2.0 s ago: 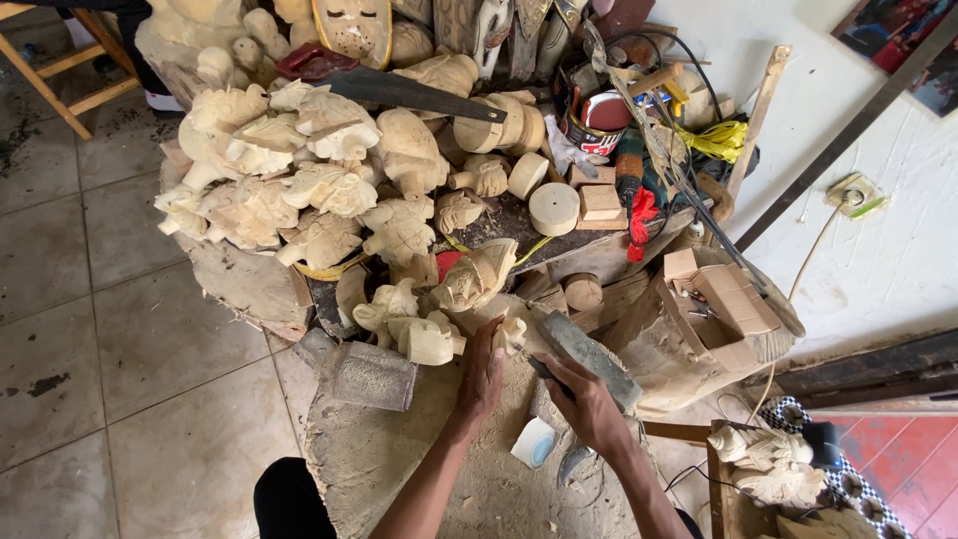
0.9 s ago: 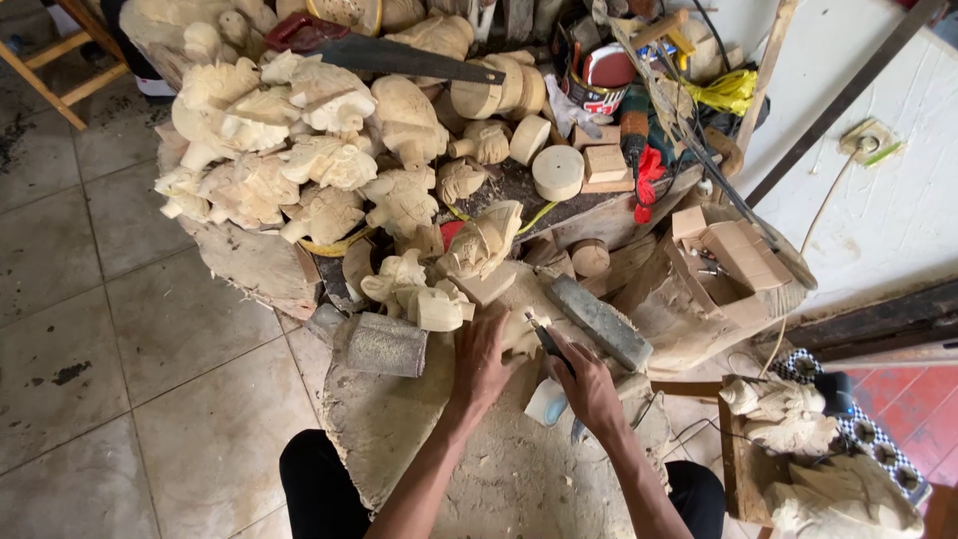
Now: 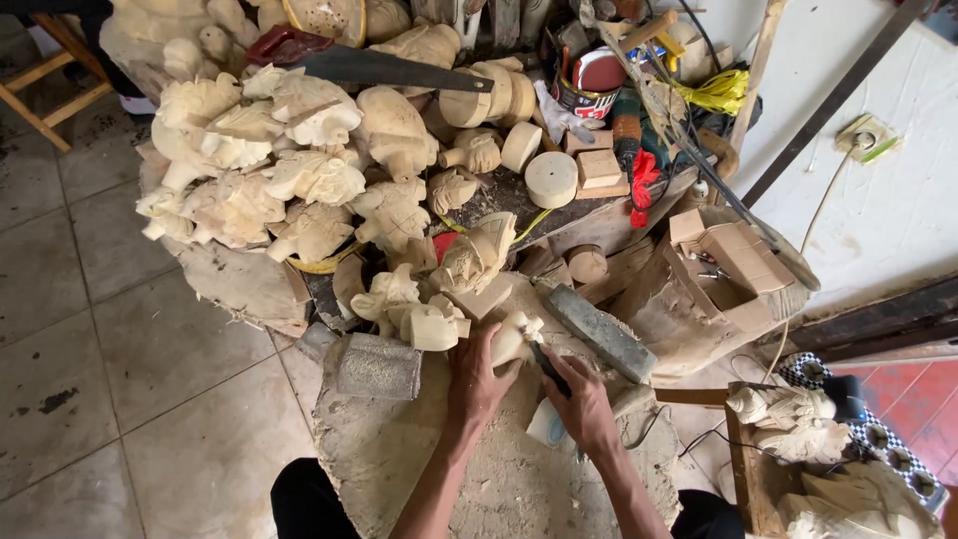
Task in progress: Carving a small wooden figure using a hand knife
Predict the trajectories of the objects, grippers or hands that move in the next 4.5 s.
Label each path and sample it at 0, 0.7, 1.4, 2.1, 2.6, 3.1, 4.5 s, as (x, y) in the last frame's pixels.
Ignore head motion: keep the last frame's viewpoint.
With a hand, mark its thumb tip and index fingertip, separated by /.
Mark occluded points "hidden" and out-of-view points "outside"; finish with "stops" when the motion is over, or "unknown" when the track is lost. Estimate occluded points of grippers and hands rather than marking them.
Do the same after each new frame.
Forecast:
black-handled carving knife: (546, 365) (545, 369) (543, 373) (546, 379) (540, 385) (546, 373) (557, 361)
right hand: (545, 379)/(545, 347) (545, 385)/(539, 352) (543, 387)/(536, 349) (546, 392)/(542, 359) (540, 399)/(534, 364) (546, 390)/(545, 354) (557, 377)/(556, 344)

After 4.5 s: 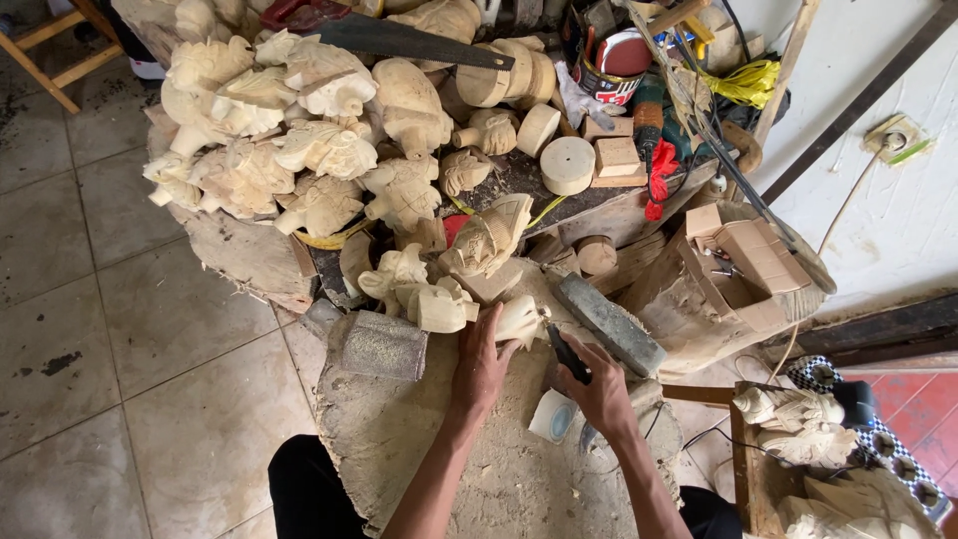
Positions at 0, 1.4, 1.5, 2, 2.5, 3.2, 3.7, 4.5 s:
small pale wooden figure: (519, 319) (520, 319) (521, 318) (520, 319) (522, 322) (522, 326) (542, 338) (530, 336)
black-handled carving knife: (564, 352) (558, 355) (551, 361) (551, 360) (544, 362) (560, 361) (591, 357) (575, 356)
left hand: (523, 345)/(502, 306) (525, 346)/(503, 308) (525, 344)/(502, 307) (525, 348)/(503, 308) (521, 357)/(505, 313) (528, 351)/(505, 312) (539, 342)/(525, 309) (530, 359)/(519, 314)
right hand: (563, 367)/(564, 334) (555, 372)/(556, 340) (549, 379)/(548, 344) (545, 379)/(545, 342) (544, 381)/(538, 344) (557, 381)/(560, 340) (585, 371)/(596, 336) (568, 367)/(568, 332)

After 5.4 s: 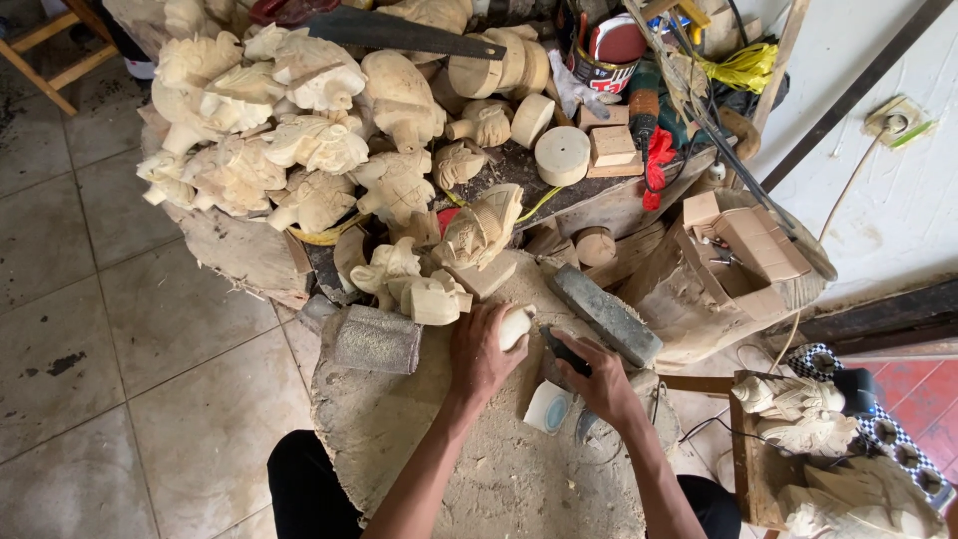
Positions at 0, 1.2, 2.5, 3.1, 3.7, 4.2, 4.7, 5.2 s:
left hand: (525, 340)/(510, 309) (523, 341)/(507, 308) (524, 337)/(506, 306) (523, 337)/(504, 306) (521, 340)/(504, 306) (517, 340)/(501, 303) (518, 348)/(484, 313) (509, 347)/(501, 296)
right hand: (556, 363)/(555, 335) (554, 352)/(549, 319) (548, 354)/(541, 322) (556, 356)/(552, 325) (559, 367)/(552, 331) (570, 361)/(565, 326) (563, 353)/(560, 321) (566, 346)/(557, 316)

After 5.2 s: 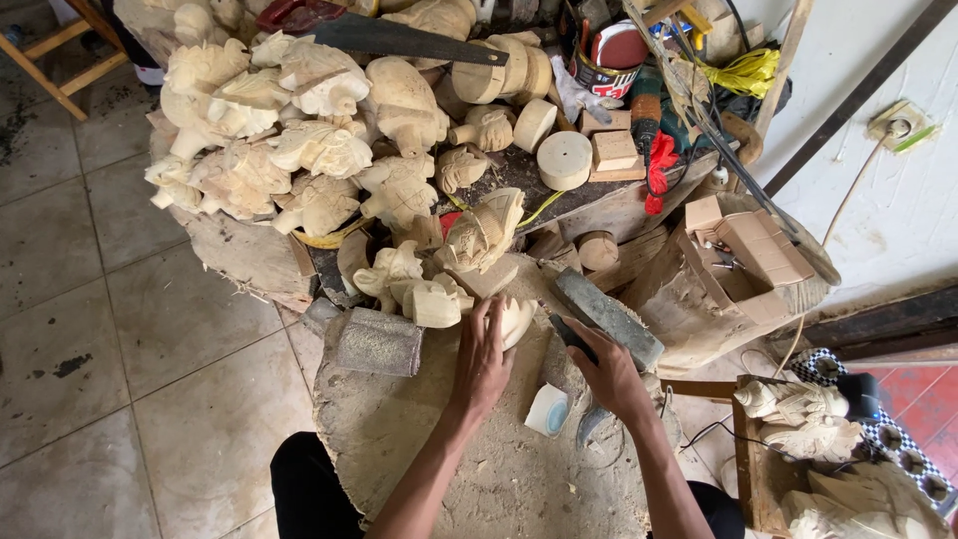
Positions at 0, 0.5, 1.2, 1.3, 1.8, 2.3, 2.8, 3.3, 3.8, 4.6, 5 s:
black-handled carving knife: (572, 338) (558, 341) (558, 343) (558, 346) (541, 354) (541, 353) (540, 347) (540, 334) (540, 334) (537, 329) (547, 334)
left hand: (511, 350)/(503, 299) (514, 343)/(503, 298) (516, 344)/(505, 299) (516, 345)/(506, 299) (520, 342)/(503, 295) (519, 343)/(501, 297) (517, 344)/(490, 294) (518, 342)/(485, 297) stops
right hand: (568, 349)/(559, 319) (558, 351)/(549, 322) (557, 352)/(552, 325) (556, 359)/(549, 327) (542, 372)/(536, 340) (541, 367)/(535, 335) (542, 362)/(534, 329) (541, 350)/(525, 320) (545, 349)/(528, 319) (541, 341)/(521, 310) (553, 347)/(533, 318)

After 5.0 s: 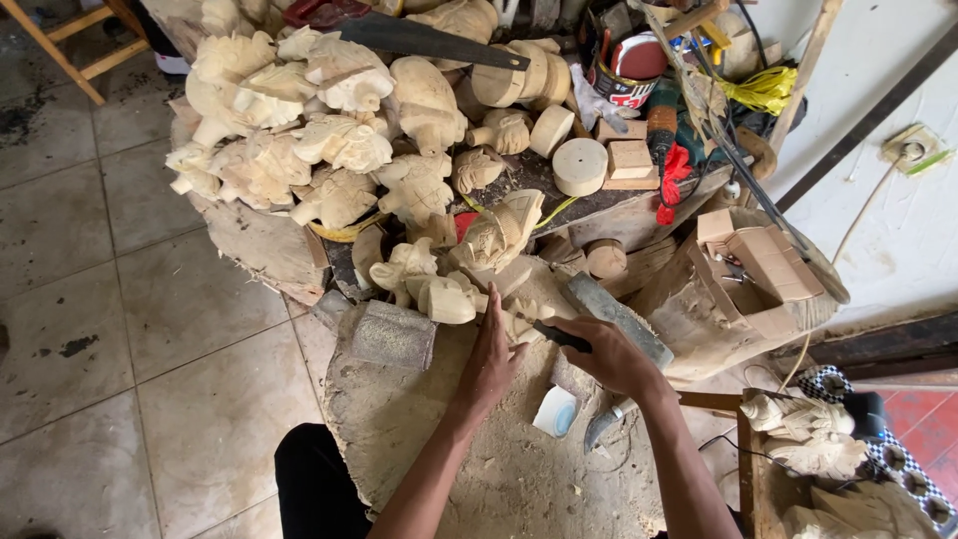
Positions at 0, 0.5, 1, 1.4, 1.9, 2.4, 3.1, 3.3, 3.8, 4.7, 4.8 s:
small pale wooden figure: (524, 320) (525, 321) (528, 319) (527, 320) (526, 321) (525, 322) (527, 320) (525, 318) (525, 321) (535, 340) (534, 336)
black-handled carving knife: (560, 335) (561, 338) (559, 347) (565, 353) (572, 343) (573, 340) (569, 350) (569, 349) (571, 343) (584, 351) (586, 347)
left hand: (526, 345)/(497, 292) (526, 346)/(498, 292) (527, 345)/(508, 292) (527, 346)/(512, 297) (526, 348)/(517, 301) (527, 348)/(519, 300) (528, 344)/(517, 297) (527, 342)/(516, 297) (533, 347)/(512, 300) (524, 367)/(526, 313) (525, 360)/(525, 308)
right hand: (565, 348)/(546, 319) (566, 348)/(551, 320) (559, 360)/(545, 328) (561, 365)/(558, 331) (568, 355)/(569, 320) (571, 354)/(568, 319) (569, 364)/(566, 329) (569, 359)/(568, 324) (574, 353)/(573, 319) (577, 358)/(583, 327) (581, 358)/(581, 327)

